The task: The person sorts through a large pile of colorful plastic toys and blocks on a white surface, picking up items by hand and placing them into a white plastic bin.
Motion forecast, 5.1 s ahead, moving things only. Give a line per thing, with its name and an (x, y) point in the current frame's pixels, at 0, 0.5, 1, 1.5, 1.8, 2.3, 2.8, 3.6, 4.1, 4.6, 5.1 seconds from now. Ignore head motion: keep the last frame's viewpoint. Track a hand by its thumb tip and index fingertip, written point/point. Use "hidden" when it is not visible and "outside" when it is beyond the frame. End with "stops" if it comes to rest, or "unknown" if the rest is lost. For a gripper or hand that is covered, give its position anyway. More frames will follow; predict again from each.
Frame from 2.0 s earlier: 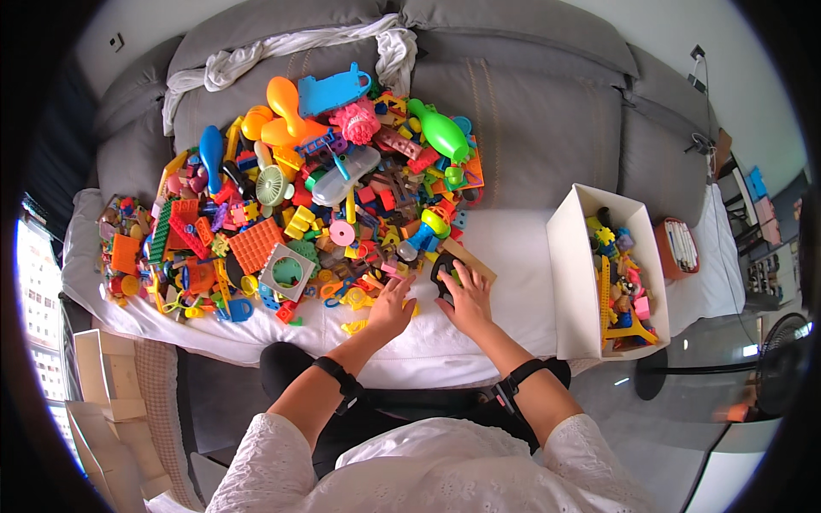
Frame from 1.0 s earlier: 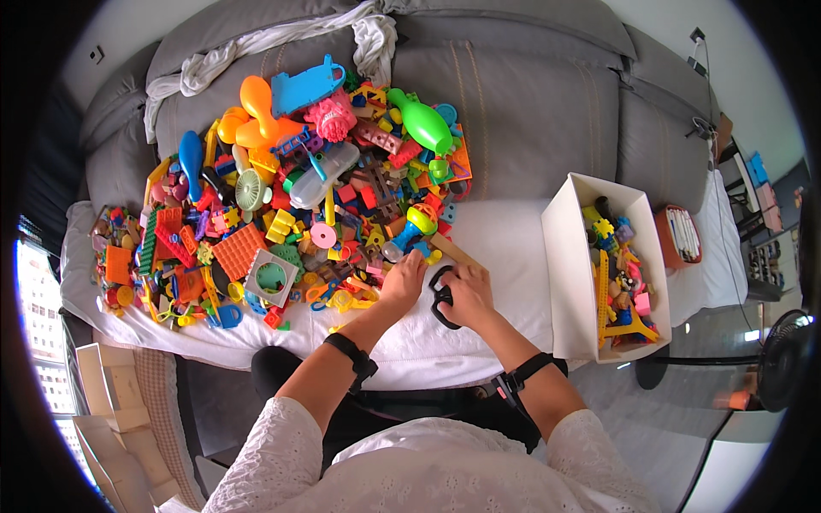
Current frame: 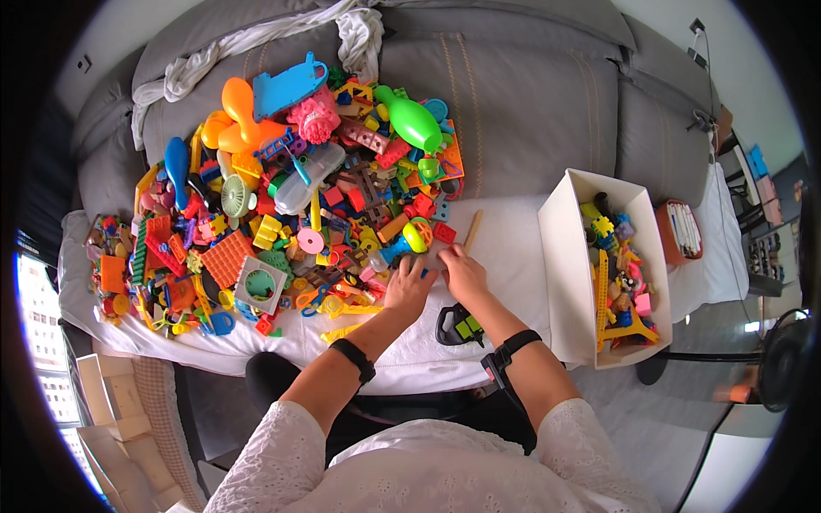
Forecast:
flat wooden plank: (472, 231) (505, 247) stops
blue, green and yellow rattle: (407, 241) (401, 247) (408, 257) (408, 257) (408, 257) (408, 257) (408, 257) (441, 264) (462, 257) stops
handful of small red and yellow toys: hidden (451, 285) (474, 271) (449, 278) (468, 268) (626, 267) hidden hidden hidden hidden hidden
handful of small mixed toys: hidden hidden hidden (395, 282) (417, 292) (601, 244) hidden hidden hidden hidden hidden
left hand: (426, 287)/(435, 275) (405, 277)/(405, 268) (419, 301)/(433, 283) (407, 305)/(414, 299) (422, 294)/(425, 285) (593, 221)/(587, 227) (467, 286)/(474, 285) (365, 300)/(358, 273) (387, 320)/(387, 292) (396, 313)/(389, 287) (392, 308)/(390, 284)
right hand: (448, 271)/(442, 256) (451, 281)/(447, 275) (478, 277)/(477, 263) (449, 283)/(448, 273) (458, 273)/(460, 265) (655, 259)/(637, 246) (495, 277)/(491, 267) (377, 295)/(367, 269) (412, 304)/(400, 278) (420, 307)/(415, 285) (416, 306)/(418, 278)

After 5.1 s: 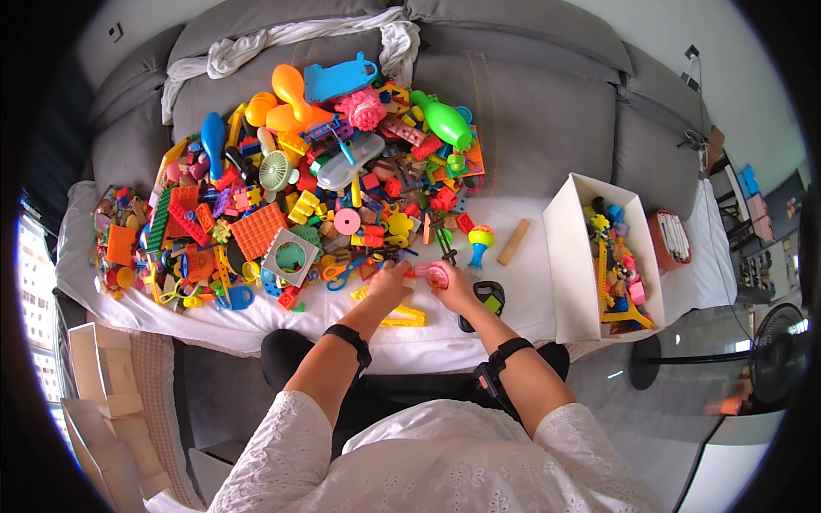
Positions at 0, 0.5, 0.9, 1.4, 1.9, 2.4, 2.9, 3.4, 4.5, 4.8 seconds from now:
yellow toy crane arm: (400, 314) (400, 314) (400, 314) (400, 314) (400, 314) (411, 286) (456, 296) stops
round pink toy: (437, 276) (449, 266) (580, 265) (634, 269) hidden hidden hidden hidden hidden hidden
pink disc: (346, 221) (346, 221) (346, 221) (346, 221) (346, 221) (346, 221) (346, 221) (337, 255) (328, 281) (328, 281)
handful of small yellow and pink toys: (405, 273) (402, 270) (533, 249) (636, 212) hidden hidden hidden hidden hidden hidden
left hand: (408, 291)/(408, 269) (402, 260)/(402, 256) (530, 237)/(529, 237) (583, 240)/(578, 220) (382, 301)/(375, 275) (386, 308)/(378, 278) (378, 296)/(381, 284) (368, 284)/(373, 273) (375, 274)/(371, 257) (379, 276)/(374, 265)
right hand: (431, 291)/(434, 264) (438, 281)/(439, 257) (560, 266)/(569, 249) (599, 266)/(601, 252) (403, 303)/(404, 276) (434, 282)/(426, 266) (393, 278)/(379, 248) (389, 284)/(384, 248) (420, 267)/(429, 260) (422, 263)/(425, 258)

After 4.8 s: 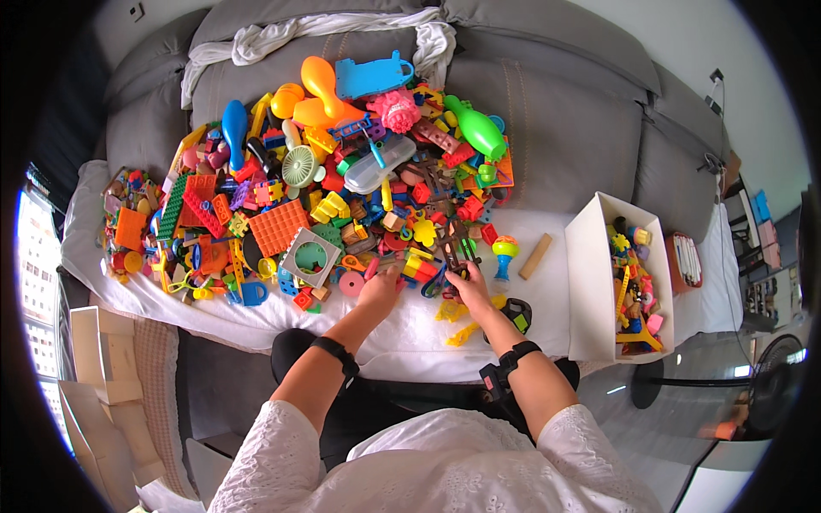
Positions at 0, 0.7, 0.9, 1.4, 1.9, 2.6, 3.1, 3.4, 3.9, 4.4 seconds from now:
blue and orange toy scissors: (365, 276) (365, 276) (365, 276) (365, 276) (373, 283) (385, 294) (382, 303) stops
brown cross-shaped toy piece: (454, 250) (608, 245) (649, 242) hidden hidden hidden hidden hidden hidden hidden
handful of pink and orange toys: (375, 268) (562, 250) (614, 252) hidden hidden hidden hidden hidden hidden hidden
left hand: (402, 281)/(398, 270) (570, 245)/(569, 243) (620, 258)/(606, 231) (561, 283)/(569, 272) (371, 301)/(373, 276) (381, 288)/(391, 269) (403, 278)/(409, 264) (405, 280)/(413, 264) (408, 283)/(416, 259) (403, 278)/(403, 263)
right hand: (447, 272)/(451, 267) (612, 267)/(611, 264) (640, 278)/(637, 276) (575, 284)/(571, 279) (390, 302)/(387, 270) (402, 301)/(393, 280) (429, 295)/(432, 287) (430, 292)/(434, 283) (433, 289)/(436, 280) (432, 283)/(433, 276)

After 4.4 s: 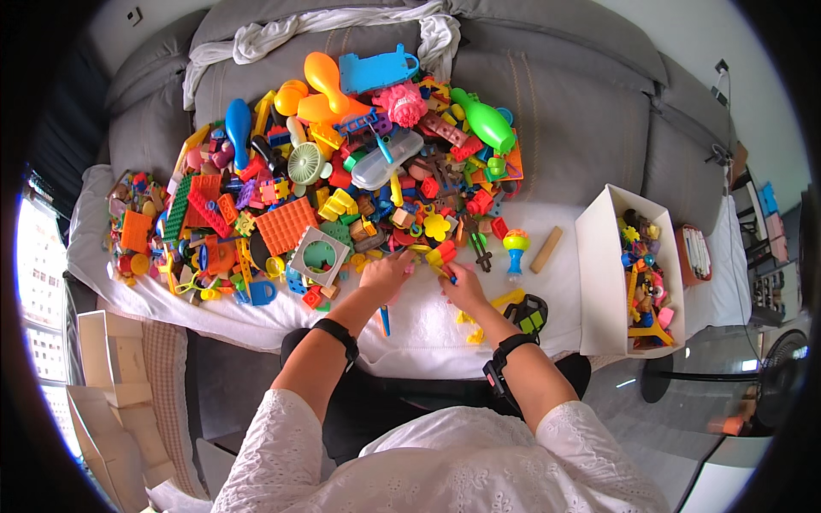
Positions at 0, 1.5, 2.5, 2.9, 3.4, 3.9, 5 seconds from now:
red and yellow block stack: (441, 254) (441, 254) (441, 254) (441, 254) (430, 258) (417, 279) (584, 243)
handful of small blocks: (448, 274) (647, 266) hidden hidden hidden hidden hidden
pink block with small toys: hidden hidden (463, 268) (461, 269) hidden hidden (623, 258)
left hand: (409, 273)/(408, 258) (625, 273)/(636, 257) (435, 315)/(437, 284) (437, 299)/(442, 284) (428, 273)/(422, 252) (423, 288)/(414, 266) (584, 247)/(578, 229)
right hand: (439, 278)/(440, 271) (637, 264)/(650, 249) (444, 311)/(460, 268) (455, 290)/(457, 262) (443, 269)/(437, 246) (433, 259)/(431, 237) (628, 256)/(620, 252)

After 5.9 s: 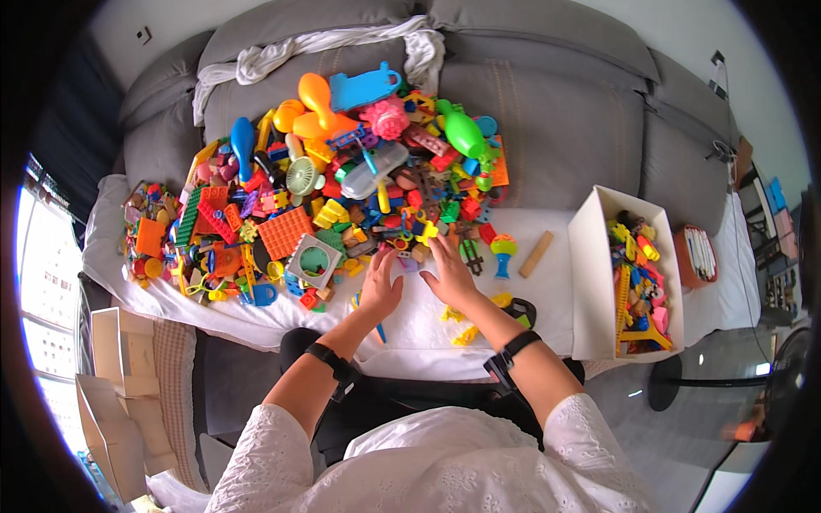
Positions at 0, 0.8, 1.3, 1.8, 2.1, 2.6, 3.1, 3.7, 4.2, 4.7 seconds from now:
orange and blue toy piece: hidden hidden (424, 269) (437, 262) (460, 261) (471, 263) (454, 261) (629, 253) hidden hidden
red disc: hidden hidden (397, 274) (397, 288) (397, 297) stops
left hand: (401, 278)/(399, 251) (398, 285)/(398, 253) (397, 298)/(400, 267) (403, 284)/(404, 267) (412, 283)/(410, 264) (405, 268)/(411, 257) (410, 266)/(407, 259) (591, 237)/(587, 247) (590, 276)/(596, 250) (392, 315)/(377, 278)
right hand: (425, 270)/(432, 236) (421, 277)/(414, 247) (431, 286)/(432, 271) (442, 272)/(441, 262) (463, 269)/(464, 262) (467, 276)/(468, 266) (460, 274)/(464, 267) (619, 262)/(622, 250) (618, 283)/(617, 273) (407, 317)/(409, 277)

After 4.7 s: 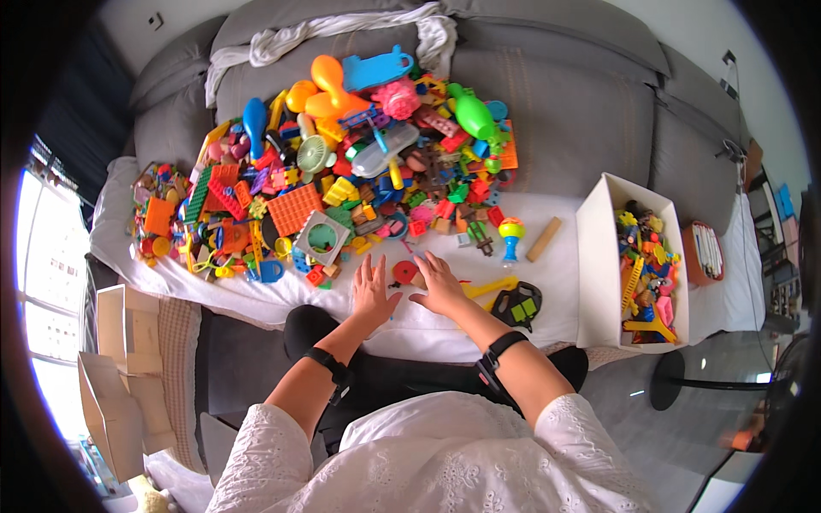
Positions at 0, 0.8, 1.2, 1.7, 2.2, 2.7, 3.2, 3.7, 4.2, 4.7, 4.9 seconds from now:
blue and orange toy scissors: hidden hidden (369, 277) (371, 274) (371, 274) (445, 277) (648, 230) hidden hidden hidden hidden
small purple and black toys: hidden (436, 269) (435, 268) (410, 251) (408, 256) (503, 265) (649, 268) hidden hidden hidden hidden
left hand: (398, 295)/(384, 256) (402, 292)/(410, 267) (390, 272)/(384, 257) (393, 274)/(385, 262) (395, 276)/(384, 265) (457, 242)/(455, 262) (615, 230)/(606, 213) (570, 276)/(599, 259) (501, 268)/(512, 241) (504, 248)/(496, 209) (505, 254)/(497, 219)
right hand: (413, 297)/(417, 257) (436, 281)/(435, 264) (436, 280)/(435, 263) (406, 256)/(410, 244) (396, 261)/(406, 251) (499, 261)/(501, 260) (641, 272)/(644, 262) (590, 286)/(595, 267) (536, 273)/(546, 244) (519, 251)/(540, 230) (524, 251)/(540, 229)

